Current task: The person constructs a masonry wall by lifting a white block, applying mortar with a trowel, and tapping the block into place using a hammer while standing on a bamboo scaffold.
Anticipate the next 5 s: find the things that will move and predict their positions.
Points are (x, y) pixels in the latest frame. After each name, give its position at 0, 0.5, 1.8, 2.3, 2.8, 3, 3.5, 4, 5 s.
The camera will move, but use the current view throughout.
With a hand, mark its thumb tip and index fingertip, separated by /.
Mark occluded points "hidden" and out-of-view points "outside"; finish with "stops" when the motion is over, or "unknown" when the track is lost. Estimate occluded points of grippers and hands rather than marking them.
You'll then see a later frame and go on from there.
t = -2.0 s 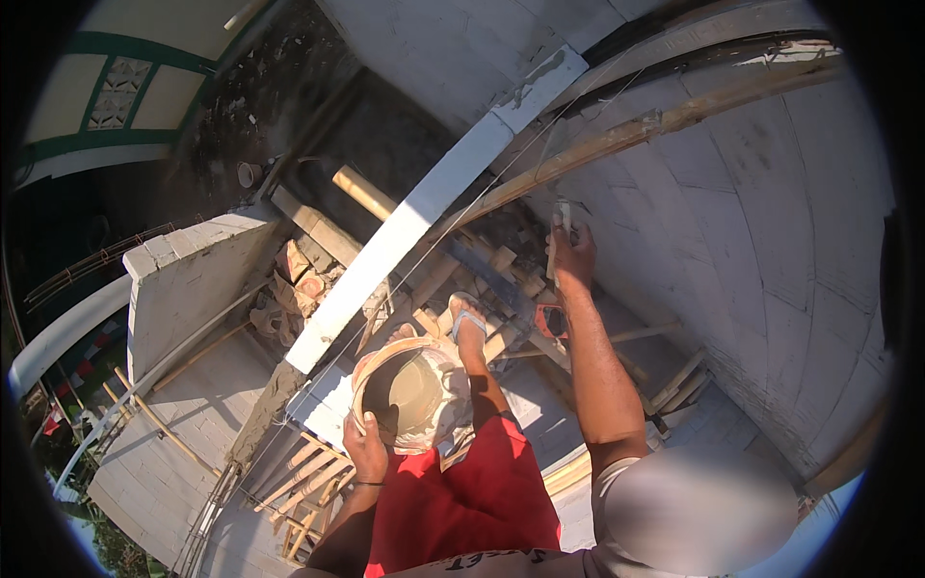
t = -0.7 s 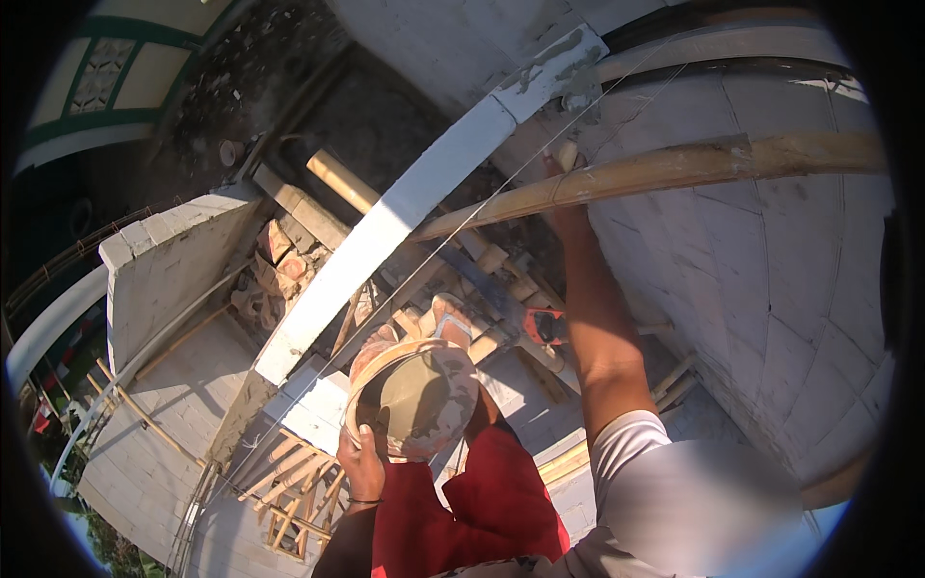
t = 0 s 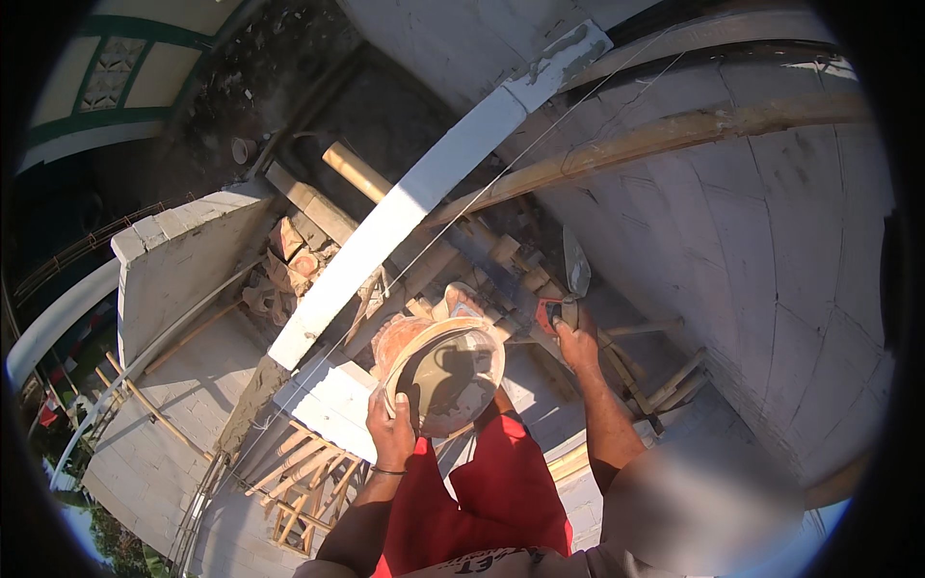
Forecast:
orange mortar bucket: (438, 373) (494, 362) (417, 364) (437, 343) (516, 318) (539, 328) (578, 345) (408, 353) (416, 354)
wooden-handled trowel: (572, 293) (527, 385) (554, 103) (560, 317) (526, 342) (523, 352) (501, 372) (541, 264) (509, 170)
left hand: (401, 396)/(391, 382) (453, 376)/(445, 344) (373, 388)/(369, 379) (395, 358)/(390, 344) (475, 341)/(487, 310) (483, 349)/(504, 318) (505, 361)/(537, 313) (357, 359)/(357, 348) (366, 366)/(364, 352)
right hand: (556, 320)/(567, 304) (550, 405)/(553, 382) (523, 124)/(550, 117) (553, 333)/(567, 316) (528, 373)/(535, 347) (525, 382)/(539, 357) (513, 401)/(502, 382) (523, 304)/(530, 287) (539, 193)/(534, 174)

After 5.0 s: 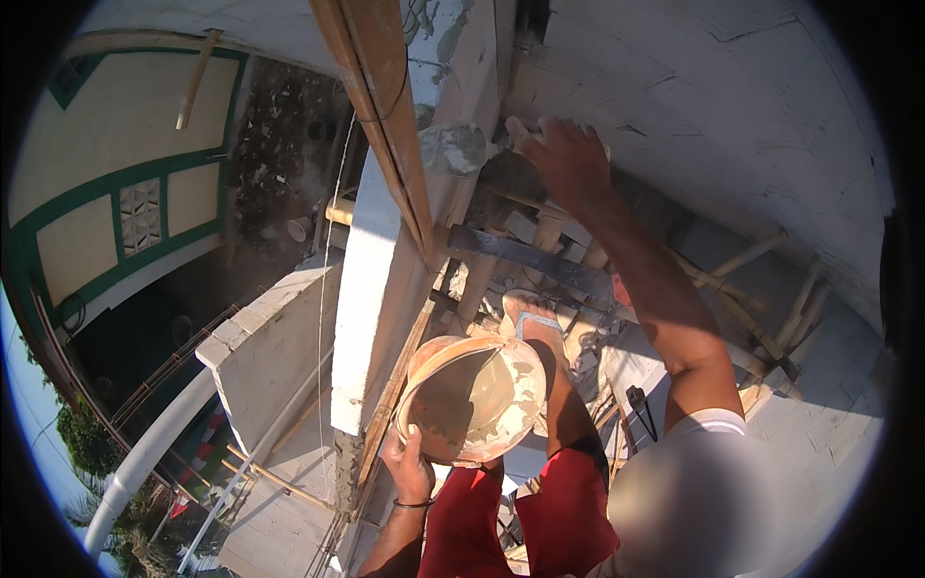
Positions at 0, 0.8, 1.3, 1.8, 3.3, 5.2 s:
orange mortar bucket: (471, 399) (473, 392) (467, 398) (472, 397) hidden (277, 471)
wooden-handled trowel: (488, 146) (508, 155) (474, 199) (554, 199) (187, 559) (371, 142)
right hand: (540, 154)/(520, 135) (503, 189)/(517, 167) (469, 242)/(473, 208) (550, 239)/(561, 209) outside/(215, 566) (384, 151)/(368, 171)

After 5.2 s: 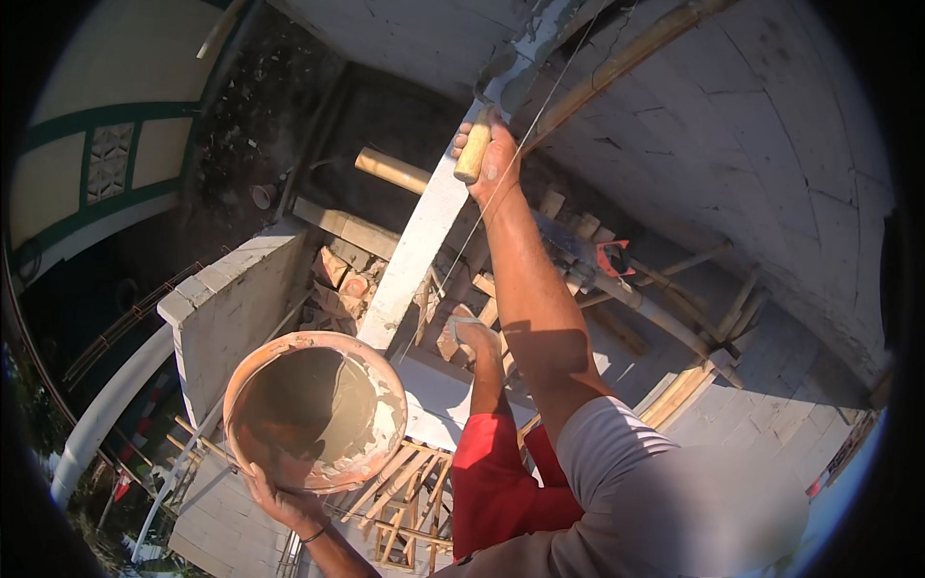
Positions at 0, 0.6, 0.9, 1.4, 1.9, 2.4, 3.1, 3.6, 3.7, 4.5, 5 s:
orange mortar bucket: (315, 410) (318, 412) (319, 412) (321, 409) (322, 407) (324, 409) (297, 394) (248, 453) (231, 473) (267, 425) (299, 459)
wooden-handled trowel: (484, 101) (478, 136) (474, 150) (465, 175) (461, 194) (460, 202) (564, 310) (409, 316) (402, 344) (583, 365) (480, 188)
left hand: (253, 468)/(244, 445) (258, 466)/(254, 447) (259, 466)/(253, 444) (261, 464)/(257, 443) (262, 462)/(259, 444) (263, 463)/(258, 443) (239, 461)/(232, 437) (208, 482)/(162, 427) (221, 506)/(155, 453) (220, 482)/(213, 458) (262, 500)/(259, 487)
right hand: (496, 111)/(472, 122) (496, 144)/(475, 151) (495, 165)/(470, 168) (480, 191)/(462, 199) (477, 206)/(458, 216) (477, 215)/(457, 226) (572, 333)/(569, 327) (527, 362)/(480, 324) (493, 351)/(454, 318) (591, 419)/(597, 391) (451, 215)/(467, 203)

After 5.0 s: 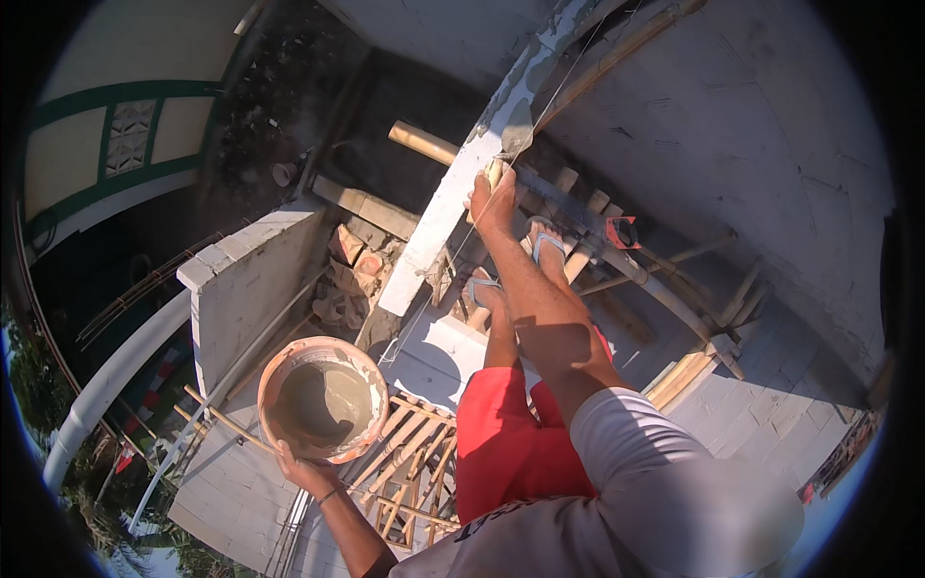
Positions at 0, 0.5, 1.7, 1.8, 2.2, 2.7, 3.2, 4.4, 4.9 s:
orange mortar bucket: (322, 400) (316, 383) (324, 347) (321, 332) (331, 294) (324, 313) (315, 350) (328, 371) (327, 359)
wooden-handled trowel: (504, 155) (500, 145) (569, 238) (538, 263) (403, 281) (371, 361) (541, 296) (473, 190) (465, 192)
left hand: (282, 441)/(279, 429) (275, 435)/(277, 419) (278, 402)/(275, 389) (278, 386)/(270, 370) (292, 358)/(258, 325) (266, 418)/(237, 366) (265, 396)/(265, 387) (287, 415)/(287, 413) (285, 404)/(285, 403)
right hand: (480, 176)/(493, 168) (476, 153)/(496, 148) (545, 287)/(565, 259) (548, 306)/(555, 267) (452, 299)/(428, 272) (404, 381)/(393, 359) (537, 336)/(535, 324) (458, 212)/(471, 210) (461, 202)/(460, 210)

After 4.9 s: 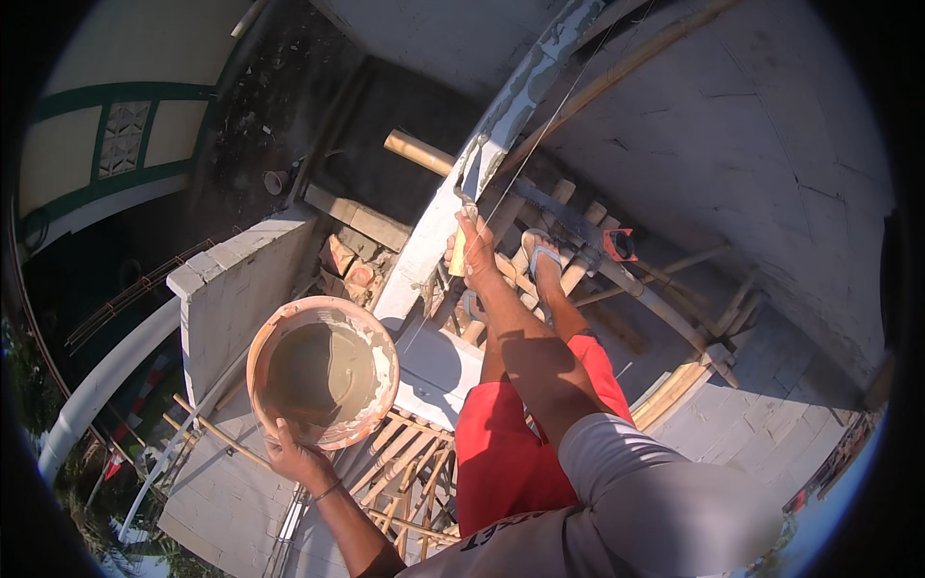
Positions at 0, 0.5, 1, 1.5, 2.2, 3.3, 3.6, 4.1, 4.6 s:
orange mortar bucket: (322, 373) (333, 346) (326, 319) (493, 275) (340, 420) (384, 434) (386, 428) (422, 418) (499, 373)
wooden-handled trowel: (467, 202) (564, 266) (458, 241) (485, 335) (625, 164) (560, 70) (566, 81) (642, 201) (577, 336)
left hand: (279, 419)/(278, 417) (273, 400)/(258, 380) (255, 383)/(250, 407) (308, 406)/(314, 448) (312, 476)/(317, 477) (375, 488)/(385, 490) (377, 482)/(384, 479) (424, 476)/(413, 467) (487, 425)/(482, 417)
right hand: (463, 212)/(461, 220) (577, 318)/(585, 282) (544, 254)/(533, 229) (586, 366)/(556, 323) (623, 152)/(619, 154) (574, 79)/(558, 82) (581, 94)/(568, 96) (645, 204)/(638, 206) (612, 348)/(600, 322)

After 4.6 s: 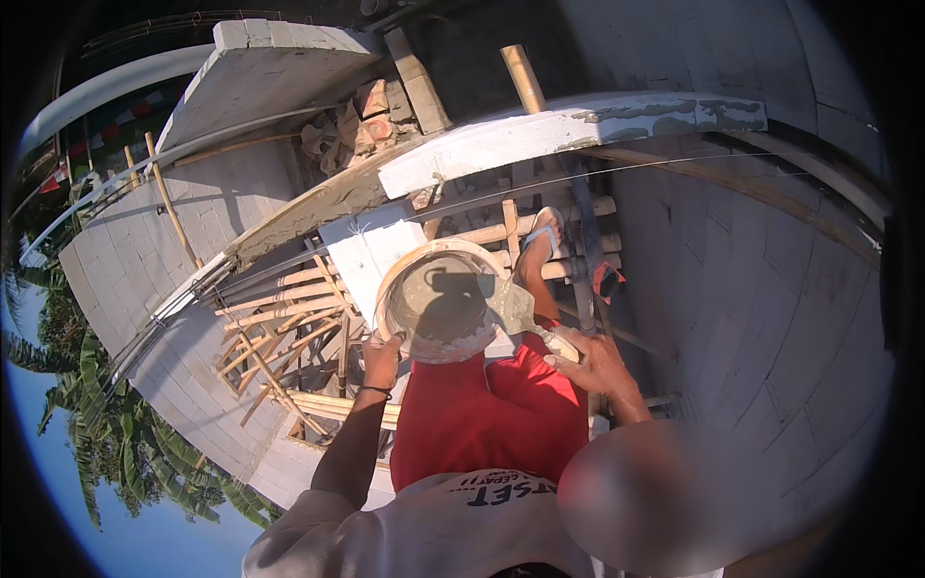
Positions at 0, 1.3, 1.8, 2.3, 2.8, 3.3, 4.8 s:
orange mortar bucket: (441, 301) (486, 240) (489, 241) (487, 240) (487, 233) (465, 236) (449, 267)
wooden-handled trowel: (532, 327) (488, 252) (513, 229) (504, 258) (506, 256) (520, 254) (507, 175)
left hand: (399, 337)/(400, 327) (455, 266)/(452, 256) (459, 263)/(452, 267) (443, 261)/(448, 247) (459, 255)/(454, 241) (424, 268)/(425, 260) (412, 286)/(413, 280)
right hand: (551, 360)/(557, 331) (500, 274)/(506, 260) (536, 255)/(535, 245) (519, 277)/(524, 264) (516, 277)/(521, 267) (522, 290)/(530, 273) (522, 194)/(495, 195)

